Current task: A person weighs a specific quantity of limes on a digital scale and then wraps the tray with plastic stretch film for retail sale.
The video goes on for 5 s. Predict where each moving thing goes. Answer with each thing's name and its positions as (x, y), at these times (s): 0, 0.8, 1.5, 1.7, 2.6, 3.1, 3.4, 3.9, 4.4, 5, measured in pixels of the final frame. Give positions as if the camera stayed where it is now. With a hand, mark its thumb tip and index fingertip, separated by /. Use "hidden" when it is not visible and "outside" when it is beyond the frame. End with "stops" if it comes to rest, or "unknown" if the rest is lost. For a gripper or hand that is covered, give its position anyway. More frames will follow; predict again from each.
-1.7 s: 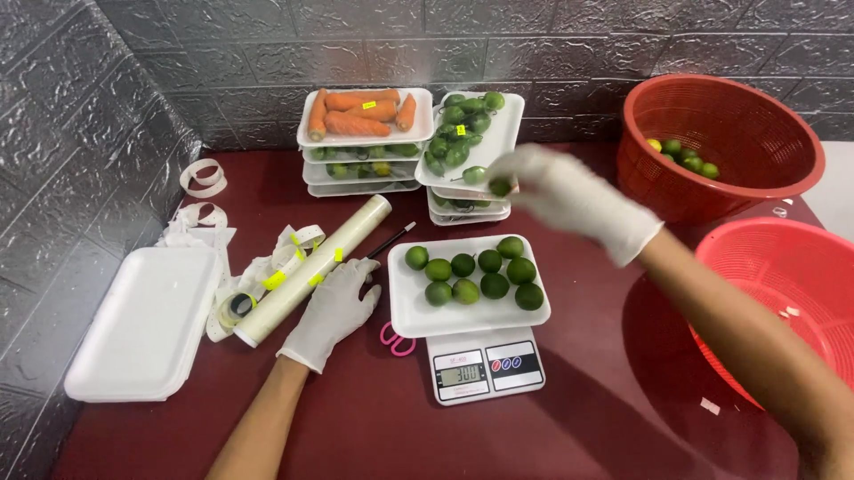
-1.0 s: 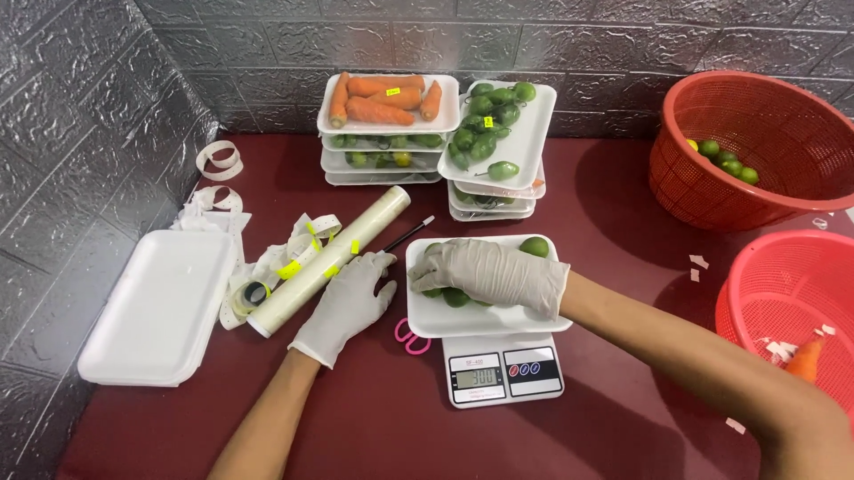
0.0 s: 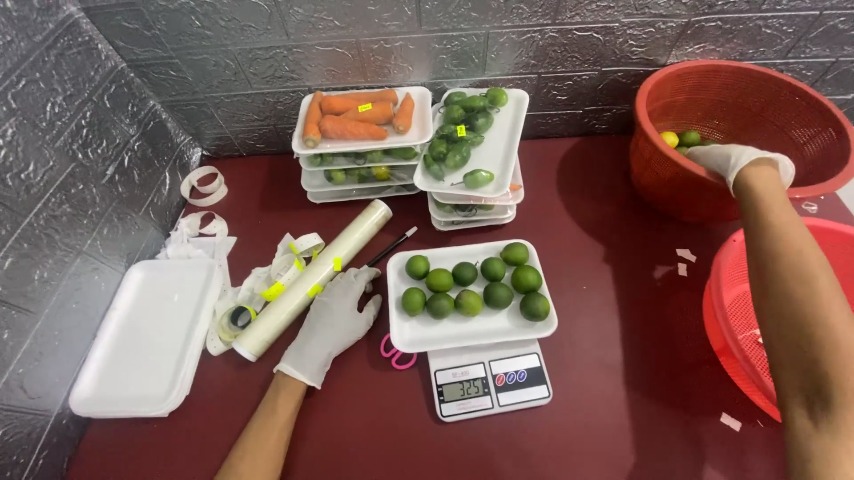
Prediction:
single green lime: (414, 301) (414, 301) (414, 301) (414, 301) (423, 300) (677, 111) hidden hidden hidden hidden
white foam tray of limes: (471, 295) (471, 295) (471, 295) (471, 295) (471, 295) (471, 295) (471, 295) (471, 295) (470, 294) (450, 295)
left hand: (376, 299)/(378, 273) (378, 298)/(379, 273) (409, 313)/(404, 268) (417, 312)/(408, 284) (446, 310)/(473, 286) (664, 129)/(704, 95) (693, 155)/(736, 117) (387, 246)/(392, 227) (387, 268)/(403, 273) (376, 270)/(391, 268)
right hand: (758, 157)/(722, 139) (745, 154)/(722, 138) (746, 158)/(721, 139) (756, 157)/(725, 138) (750, 291)/(731, 263) outside (621, 456)/(613, 419) (588, 320)/(575, 283) (531, 270)/(519, 270) (526, 295)/(517, 282)

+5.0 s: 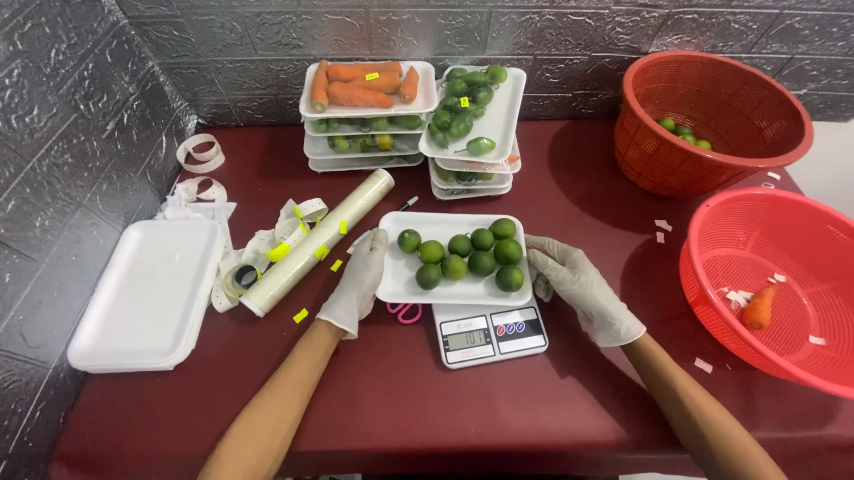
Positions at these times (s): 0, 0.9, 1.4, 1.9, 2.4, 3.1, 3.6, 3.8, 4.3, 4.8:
white foam tray of limes: (454, 257) (441, 248) (449, 266) (459, 280) (467, 283) (466, 292) (473, 293) (473, 293) (473, 293) (471, 305)
white digital kitchen scale: (486, 307) (498, 301) (569, 224) (574, 171) (581, 170) stops
left hand: (381, 236)/(393, 237) (369, 226)/(384, 227) (384, 232)/(391, 232) (389, 246)/(390, 246) (412, 239)/(402, 242) (398, 249)/(393, 259) (462, 334)/(467, 242) (463, 330)/(470, 258) (469, 322)/(479, 253) (436, 274)/(442, 256)
right hand: (529, 250)/(518, 242) (481, 366)/(469, 323) (555, 281)/(572, 257) (561, 221)/(576, 201) (564, 224)/(587, 201) (565, 215)/(580, 203) (494, 309)/(484, 265) (498, 324)/(482, 260) (487, 323)/(471, 276) (504, 307)/(487, 262)

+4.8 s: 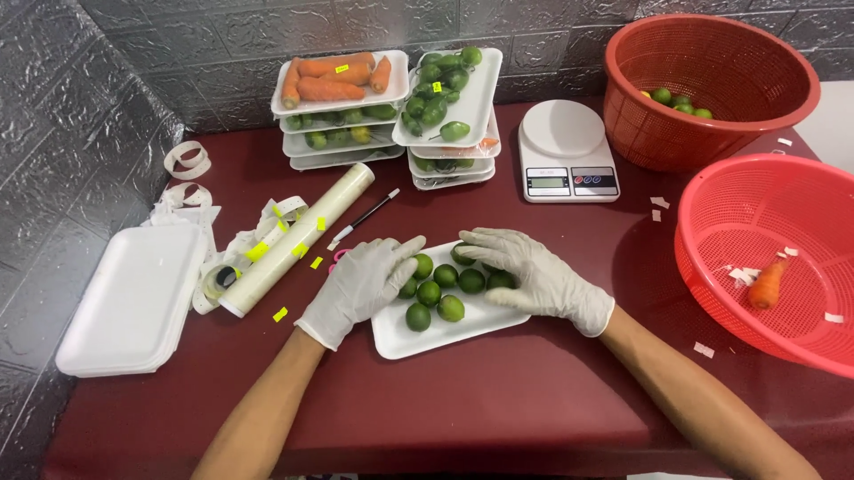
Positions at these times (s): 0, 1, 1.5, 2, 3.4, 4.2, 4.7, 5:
white foam tray of limes: (447, 296) (448, 299) (452, 298) (505, 292) (539, 278) stops
left hand: (412, 265)/(420, 247) (407, 266)/(397, 278) (402, 272)/(395, 287) (416, 284)/(416, 276) (300, 270)/(325, 242) (305, 251)/(311, 233) (306, 255)/(314, 224) (310, 252)/(313, 243)
right hand: (482, 296)/(461, 250) (515, 257)/(501, 232) (518, 256)/(510, 231) (539, 252)/(529, 219) (556, 235)/(549, 208) stops

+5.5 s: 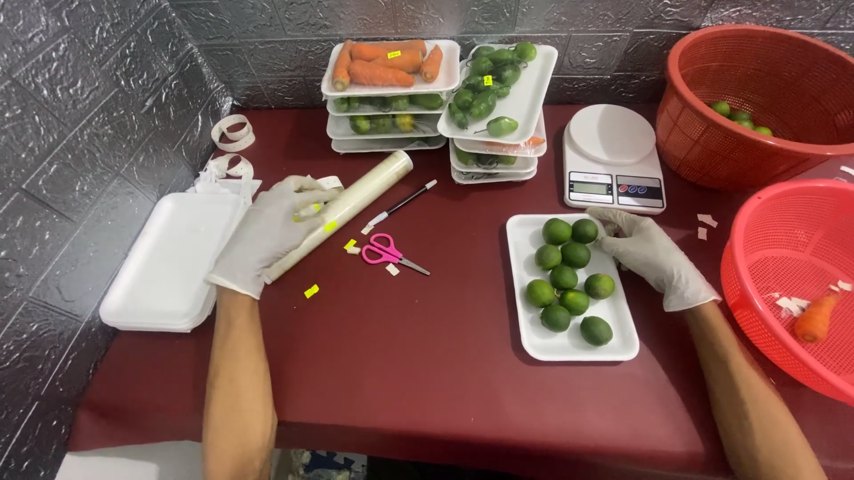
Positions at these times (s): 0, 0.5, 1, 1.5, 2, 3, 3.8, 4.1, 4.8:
white foam tray of limes: (571, 285) (571, 285) (593, 277) stops
roll of plastic stretch film: (335, 217) (325, 210) (342, 174) (487, 245) (531, 254) (519, 262) (515, 282) (518, 279) (508, 256)
left hand: (334, 226)/(339, 198) (324, 231)/(324, 191) (331, 208)/(333, 166) (474, 278)/(466, 242) (478, 273)/(471, 257) (487, 299)/(482, 244) (467, 301)/(492, 260) (464, 305)/(495, 256) (465, 298)/(479, 234)
right hand: (592, 243)/(586, 213) (601, 244)/(592, 212) (638, 223)/(620, 205) (485, 258)/(486, 235) (487, 268)/(506, 248) (482, 285)/(499, 263) (472, 305)/(480, 284) (473, 302)/(481, 281) (479, 275)/(500, 238)

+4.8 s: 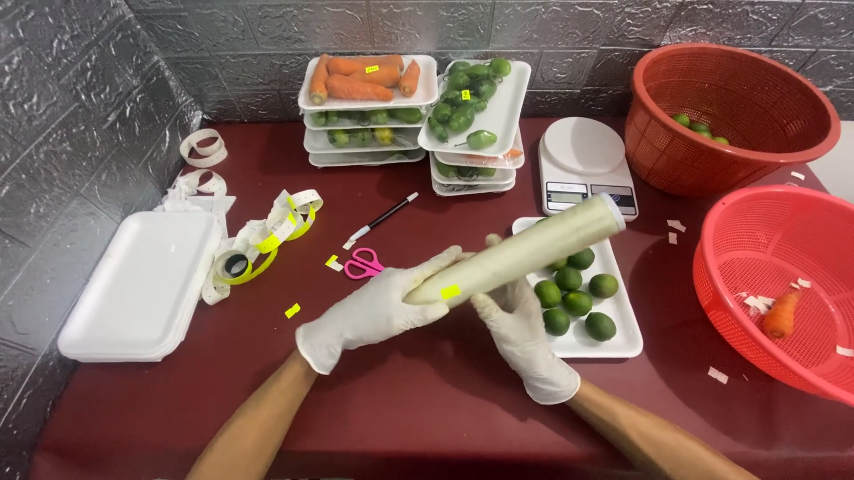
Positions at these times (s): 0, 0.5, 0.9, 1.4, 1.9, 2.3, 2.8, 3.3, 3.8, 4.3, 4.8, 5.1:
roll of plastic stretch film: (491, 268) (490, 277) (494, 271) (481, 288) (459, 280) (454, 270) (448, 262) (447, 265) (462, 260) (455, 248) (459, 238) (454, 237)
left hand: (449, 312)/(461, 247) (465, 341)/(464, 300) (475, 333)/(471, 284) (471, 313)/(463, 290) (469, 325)/(461, 251) (454, 319)/(450, 256) (455, 305)/(447, 238) (443, 289)/(452, 252) (455, 289)/(458, 238) (454, 300)/(449, 242) (453, 276)/(449, 232) (445, 269)/(443, 234)
right hand: (462, 288)/(481, 250) (525, 271)/(495, 230) (500, 256)/(502, 248) (499, 272)/(491, 232) (500, 258)/(517, 216) (541, 232)/(529, 238) (547, 227)/(540, 240) (558, 223)/(550, 229) (465, 277)/(464, 278) (481, 261)/(479, 268) (435, 314)/(447, 302) (435, 306)/(446, 305)

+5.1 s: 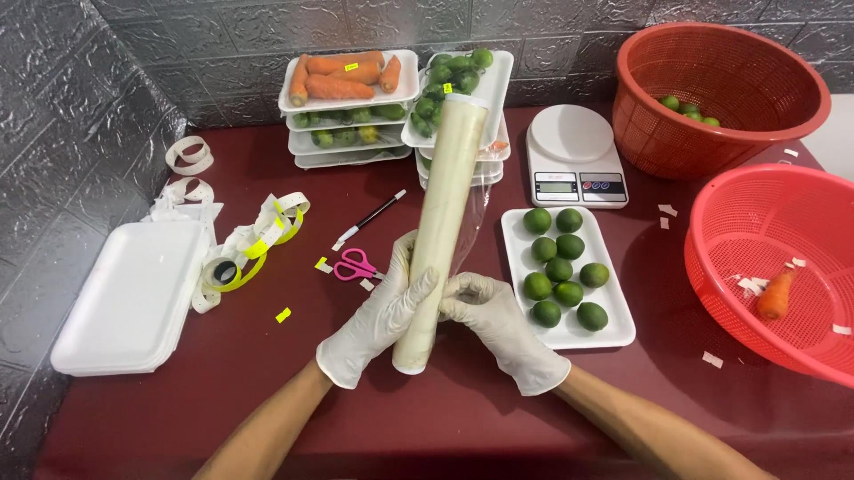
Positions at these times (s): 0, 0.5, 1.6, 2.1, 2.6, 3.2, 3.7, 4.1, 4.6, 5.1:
roll of plastic stretch film: (439, 233) (428, 229) (404, 239) (375, 252) (403, 285) (403, 278) (428, 272) (431, 273) (415, 289) (339, 373)
left hand: (431, 266)/(430, 231) (425, 264)/(422, 227) (428, 272)/(409, 226) (396, 255)/(395, 236) (414, 312)/(432, 279) (414, 310)/(421, 252) (446, 315)/(435, 248) (468, 320)/(439, 257) (451, 331)/(427, 262) (385, 398)/(371, 327)
right hand: (425, 304)/(436, 302) (434, 284)/(439, 288) (459, 266)/(461, 279) (450, 277)/(452, 289) (511, 229)/(472, 226) (525, 224)/(521, 244) (557, 209)/(541, 217) (610, 174)/(597, 172) (681, 153)/(677, 149) (723, 217)/(705, 226)

